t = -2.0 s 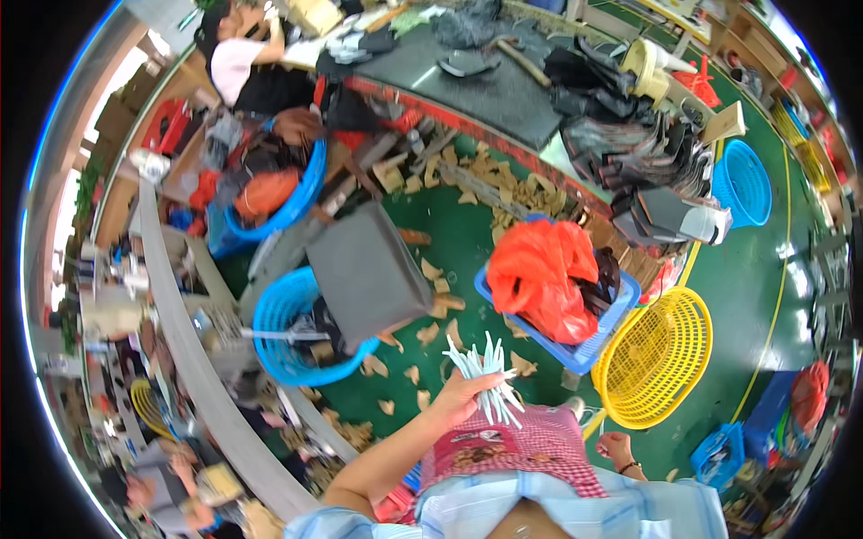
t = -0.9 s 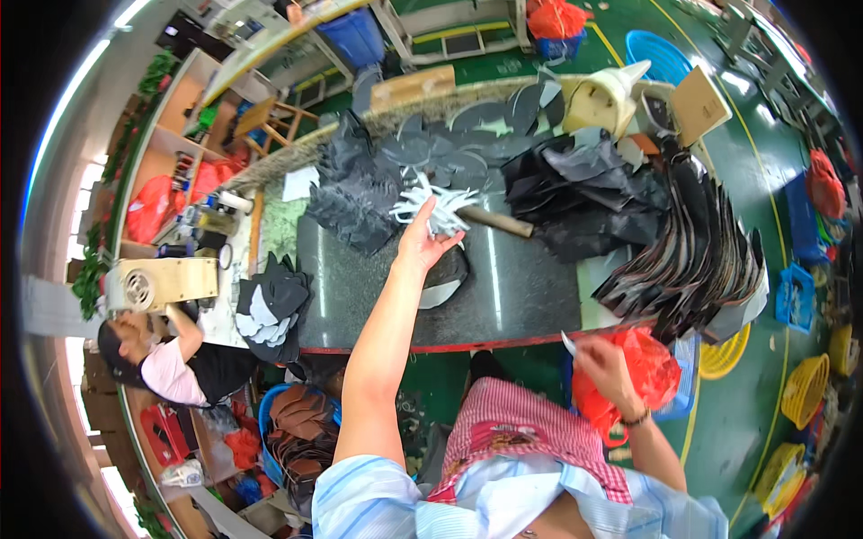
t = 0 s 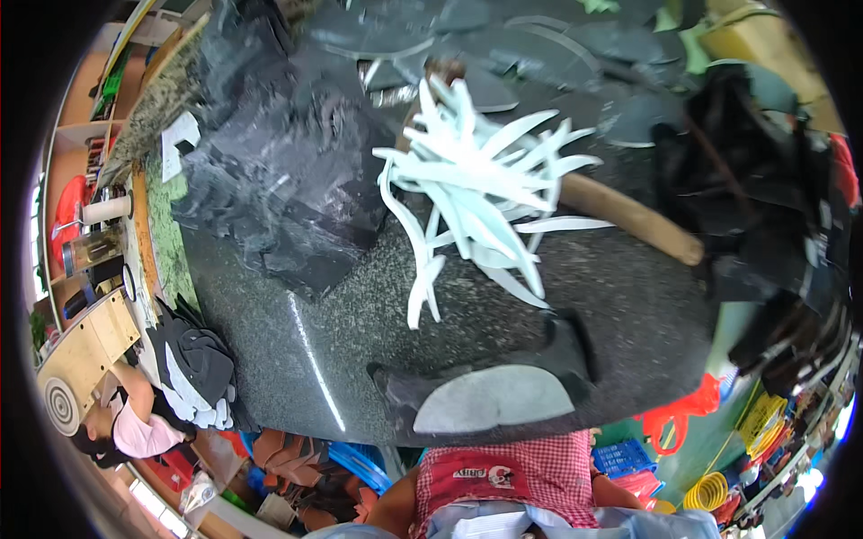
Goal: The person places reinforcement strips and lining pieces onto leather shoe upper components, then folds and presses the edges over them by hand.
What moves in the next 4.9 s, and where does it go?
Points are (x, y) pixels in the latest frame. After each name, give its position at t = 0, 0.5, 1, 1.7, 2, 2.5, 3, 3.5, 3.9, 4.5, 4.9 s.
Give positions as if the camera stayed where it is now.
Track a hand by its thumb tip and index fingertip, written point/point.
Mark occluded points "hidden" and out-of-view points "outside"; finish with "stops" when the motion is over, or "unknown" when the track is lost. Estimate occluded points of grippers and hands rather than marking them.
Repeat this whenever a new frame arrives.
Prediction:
black leather upper with grey lining: (488, 391) (488, 391) (488, 391) (506, 344) (488, 372) (477, 427) (485, 414) (497, 410) (499, 406) (494, 425) (520, 421)
white reinforcement strip: hidden hidden hidden hidden (620, 234) (489, 388) (494, 372) (489, 366) (513, 347) hidden hidden
left hand: (414, 416)/(416, 415) (386, 396)/(388, 396) (375, 385)/(376, 384) (502, 347)/(503, 340) (487, 380)/(501, 359) (456, 383)/(456, 380) (461, 374)/(451, 375) (487, 407)/(477, 379) (474, 409)/(490, 382) (518, 415)/(524, 396) (507, 423)/(515, 405)
right hand: (577, 423)/(577, 417) (579, 404)/(576, 397) (585, 356)/(580, 350) (590, 167)/(595, 155) (639, 285)/(643, 255) (518, 408)/(511, 392) (531, 377)/(535, 372) (543, 357)/(538, 321) (488, 436)/(450, 413) (520, 429)/(525, 403) (539, 442)/(541, 426)

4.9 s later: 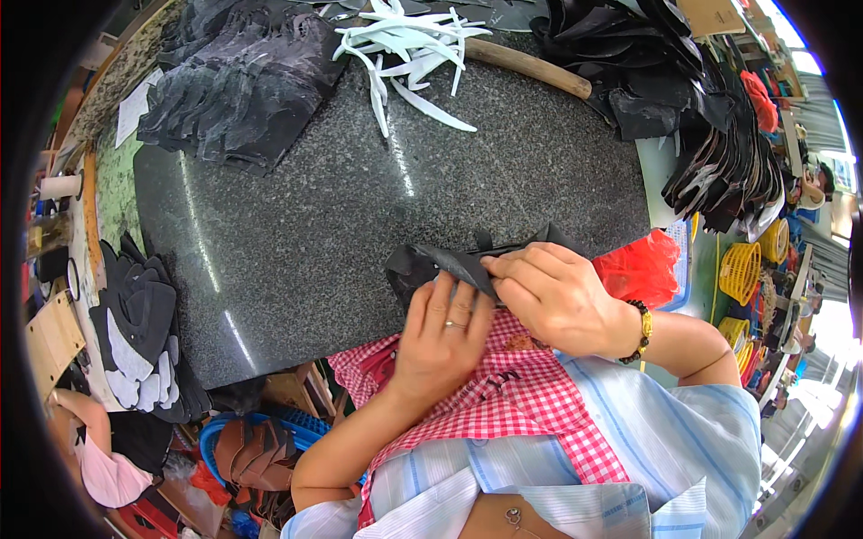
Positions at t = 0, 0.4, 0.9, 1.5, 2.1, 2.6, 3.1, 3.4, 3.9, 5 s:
black leather upper with grey lining: (483, 269) (483, 280) (463, 283) (439, 283) (432, 284) (447, 268) (443, 261) (435, 260) (430, 279) (469, 277)
left hand: (472, 313)/(474, 288) (451, 319)/(445, 279) (410, 270)/(400, 297) (396, 270)/(379, 294) (398, 265)/(388, 267) (428, 313)/(408, 269) (481, 240)/(481, 226) (486, 240)/(485, 224) (499, 283)/(500, 264) (499, 294)/(497, 262)
right hand: (512, 309)/(507, 285) (494, 315)/(490, 293) (475, 337)/(467, 299) (463, 339)/(456, 301) (456, 338)/(453, 305) (467, 315)/(451, 280) (535, 263)/(545, 222) (526, 283)/(511, 242) (533, 247)/(538, 239) (568, 214)/(568, 187)

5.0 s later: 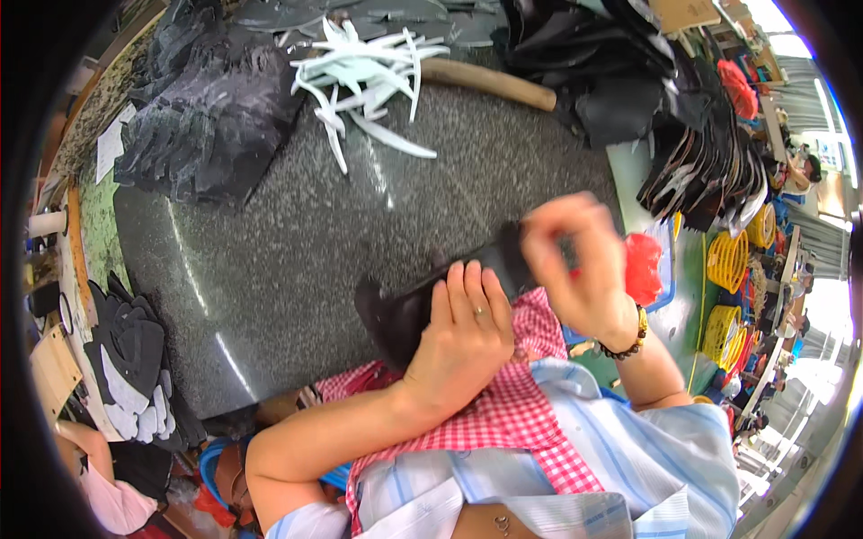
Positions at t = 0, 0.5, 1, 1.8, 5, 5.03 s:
black leather upper with grey lining: (452, 287) (434, 291) (406, 323) (383, 269) (119, 317) (119, 317)
pile of black leather uppers: (600, 61) (600, 61) (600, 61) (600, 61) (649, 48) (629, 46)
left hand: (476, 310)/(472, 278) (426, 320)/(433, 293) (363, 347)/(373, 302) (380, 338)/(363, 267) (601, 52)/outside (605, 51)/outside
right hand: (541, 226)/(539, 200) (512, 313)/(484, 285) (426, 308)/(391, 303) (378, 294)/(370, 296) (673, 66)/(693, 28) (649, 62)/(672, 21)

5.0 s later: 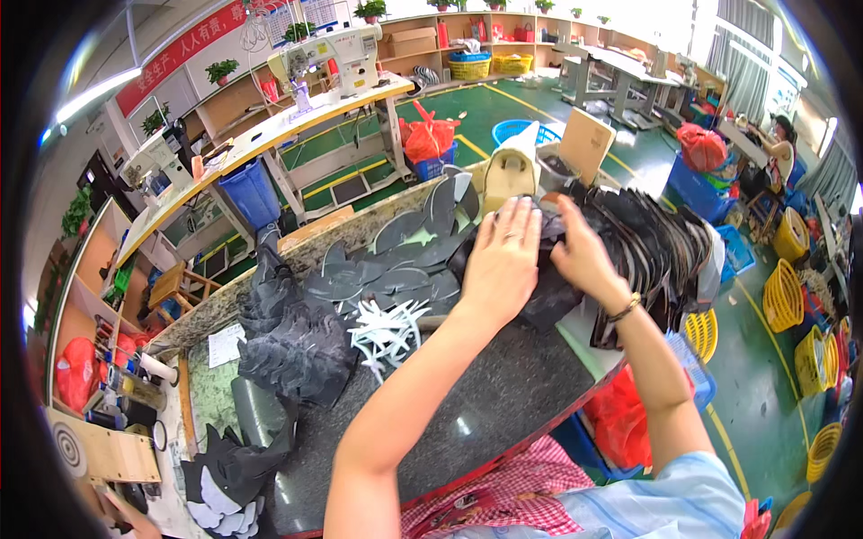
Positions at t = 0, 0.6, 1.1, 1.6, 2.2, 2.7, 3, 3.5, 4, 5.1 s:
black leather upper piece: hidden (428, 425) (429, 435) (422, 442) (427, 455) (430, 456) (431, 444) (426, 455) (445, 466) (419, 435)
grey half-moon lining piece: hidden hidden hidden (441, 423) (422, 443) (427, 446) (432, 436) (451, 452) (475, 472) (427, 447)
left hand: (518, 268)/(521, 215) (412, 464)/(416, 435) (448, 459)/(446, 437) (454, 468)/(447, 448) (415, 454)/(417, 457) (430, 456)/(424, 459) (427, 478)/(419, 466) (424, 470)/(423, 452) (452, 489)/(451, 466) (401, 388)/(388, 369)
right hand: (562, 245)/(562, 198) (536, 295)/(512, 272) (425, 255)/(409, 238) (450, 416)/(429, 394) (465, 456)/(445, 445) (460, 469)/(447, 448) (464, 462)/(449, 445) (452, 448)/(447, 442) (456, 464)/(458, 449) (397, 339)/(403, 335)

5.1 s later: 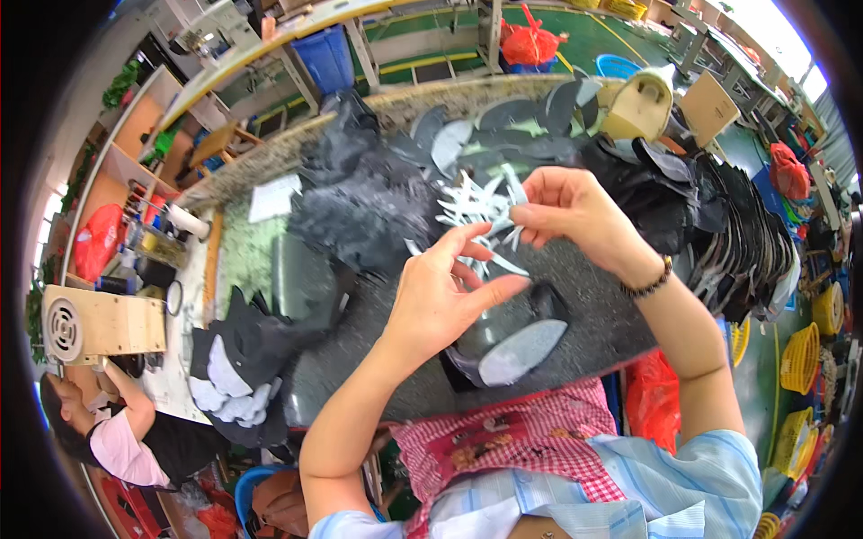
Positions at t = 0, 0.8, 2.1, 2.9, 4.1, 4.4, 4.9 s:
black leather upper piece: (503, 337) (503, 337) (546, 369) (543, 373) (526, 378) (526, 374) (519, 380)
grey half-moon lining piece: (522, 352) (522, 352) (569, 394) hidden hidden hidden hidden
white reinforcement strip: (515, 193) (507, 350) (544, 361) hidden hidden hidden hidden
left hand: (500, 276)/(488, 250) (483, 365)/(477, 370) (529, 408)/(541, 378) (530, 407)/(528, 381) (493, 347)/(483, 348) (486, 348)/(481, 346) (508, 410)/(502, 370)
right hand: (517, 216)/(518, 214) (531, 338)/(532, 331) (525, 307)/(508, 325) (556, 405)/(552, 386) (529, 422)/(534, 399) (527, 425)/(535, 402) (558, 390)/(548, 355)

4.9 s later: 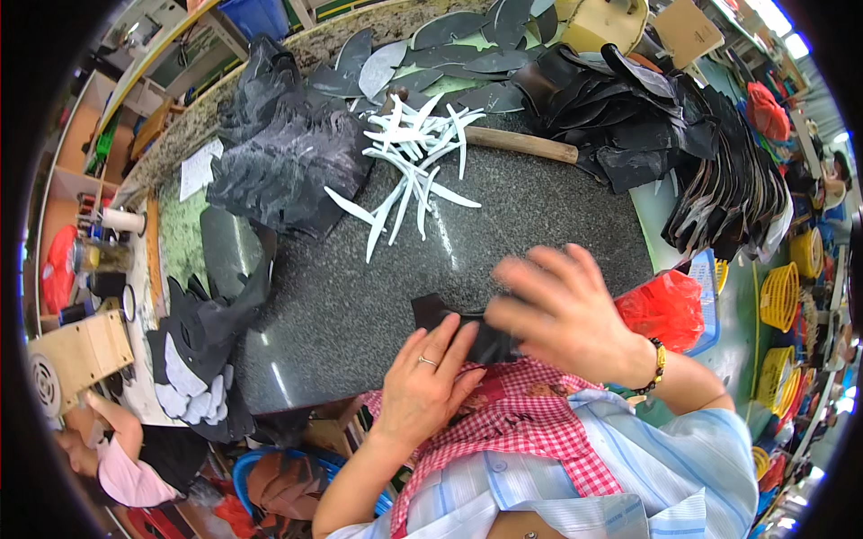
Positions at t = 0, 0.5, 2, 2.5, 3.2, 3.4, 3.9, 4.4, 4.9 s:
black leather upper piece: (483, 336) (520, 310) (507, 321) (503, 317) (514, 316) (572, 261) (436, 337) (246, 289) (229, 293)
pile of black leather uppers: (610, 108) (610, 108) (610, 108) (610, 108) (610, 108) (610, 108) (610, 108) (610, 108) (611, 90)
left hand: (475, 368)/(462, 324) (515, 306)/(514, 294) (527, 346)/(538, 313) (523, 352)/(530, 321) (488, 355)/(494, 336) (514, 334)/(511, 314) (451, 321)/(448, 310) (244, 331)/(225, 308) (543, 276)/(571, 222)
right hand: (530, 343)/(513, 304) (555, 339)/(545, 315) (551, 292)/(561, 289) (571, 279)/(587, 271) (575, 332)/(571, 309) (582, 275)/(572, 239) (482, 289)/(455, 292) (668, 89)/(665, 65) (651, 84)/(652, 37)

